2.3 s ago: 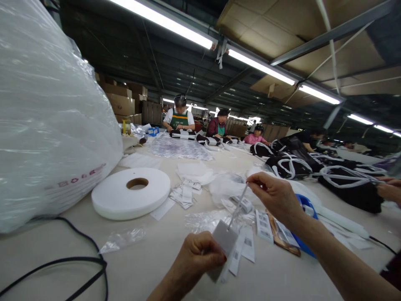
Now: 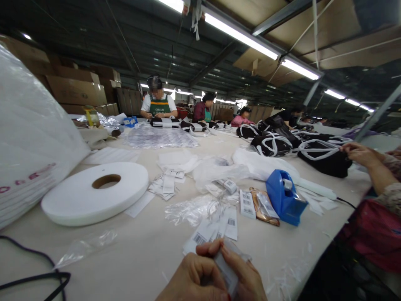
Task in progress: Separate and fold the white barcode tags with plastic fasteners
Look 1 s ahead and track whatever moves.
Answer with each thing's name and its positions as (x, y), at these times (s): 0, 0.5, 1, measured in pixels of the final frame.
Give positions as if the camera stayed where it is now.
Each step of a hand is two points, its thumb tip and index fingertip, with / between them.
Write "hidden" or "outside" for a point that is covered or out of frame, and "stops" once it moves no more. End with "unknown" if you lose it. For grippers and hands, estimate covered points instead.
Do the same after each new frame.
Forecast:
left hand: outside outside (235, 295)/(225, 300)
right hand: (223, 243)/(214, 248) (224, 235)/(221, 240) (220, 255)/(214, 258)

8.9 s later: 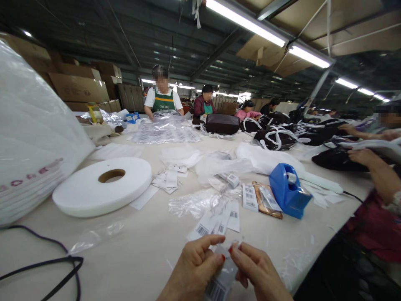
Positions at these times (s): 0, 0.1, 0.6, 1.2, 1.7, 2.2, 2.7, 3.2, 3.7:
white barcode tag with string: (222, 276) (223, 276) (235, 288) (237, 282) (230, 283) (227, 283) (222, 282) (225, 277) (225, 274)
left hand: (227, 253)/(226, 242) (230, 255)/(227, 242) (238, 280)/(230, 283) (237, 274)/(230, 278) (234, 265)/(230, 269) (233, 262)/(229, 266) (231, 257)/(227, 264) (225, 267)/(227, 271) (234, 267)/(232, 276)
right hand: (232, 246)/(229, 263) (230, 244)/(227, 253) (238, 213)/(237, 219) (245, 215)/(243, 218) (233, 253)/(236, 248) (231, 252)/(233, 250) (228, 265)/(229, 252) (230, 263)/(234, 251) (243, 244)/(241, 242)

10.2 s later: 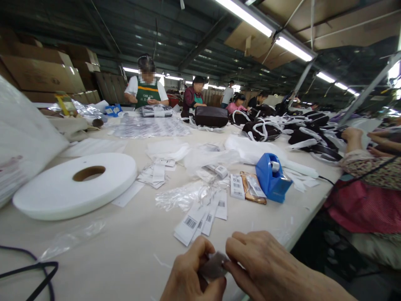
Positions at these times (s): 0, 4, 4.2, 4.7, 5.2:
white barcode tag with string: (214, 267) (196, 220) (192, 222) (190, 229) (190, 229)
left hand: (221, 274)/(214, 267) (192, 227)/(188, 218) (178, 216)/(178, 211) (163, 210)/(167, 204) (153, 202)/(157, 200)
right hand: (233, 264)/(232, 271) (236, 189)/(236, 190) (206, 206)/(203, 207) (180, 196)/(180, 196) (179, 189)/(180, 195)

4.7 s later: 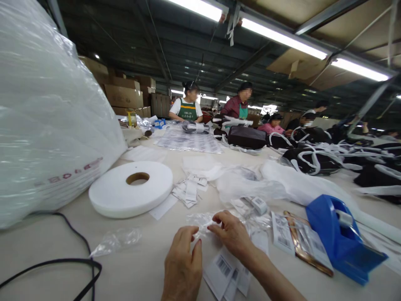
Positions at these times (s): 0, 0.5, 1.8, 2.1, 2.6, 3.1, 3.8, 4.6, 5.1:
small clear plastic bag: (202, 232) (200, 227) (222, 265) (215, 250) (215, 250) (216, 247) (229, 279) stops
left hand: (197, 239)/(199, 232) (188, 227)/(191, 225) (222, 253)/(220, 268) (209, 236)/(211, 251) (215, 241)/(212, 250) (190, 221)/(193, 225) (237, 281)/(236, 289) (229, 265)/(226, 272) (232, 271)/(230, 277)
right hand: (212, 225)/(212, 225) (213, 217)/(214, 225) (225, 246)/(229, 257) (224, 240)/(218, 247) (218, 241)/(226, 254) (223, 242)/(230, 255) (229, 262)/(237, 280) (235, 273)/(237, 262) (232, 274)/(238, 270)

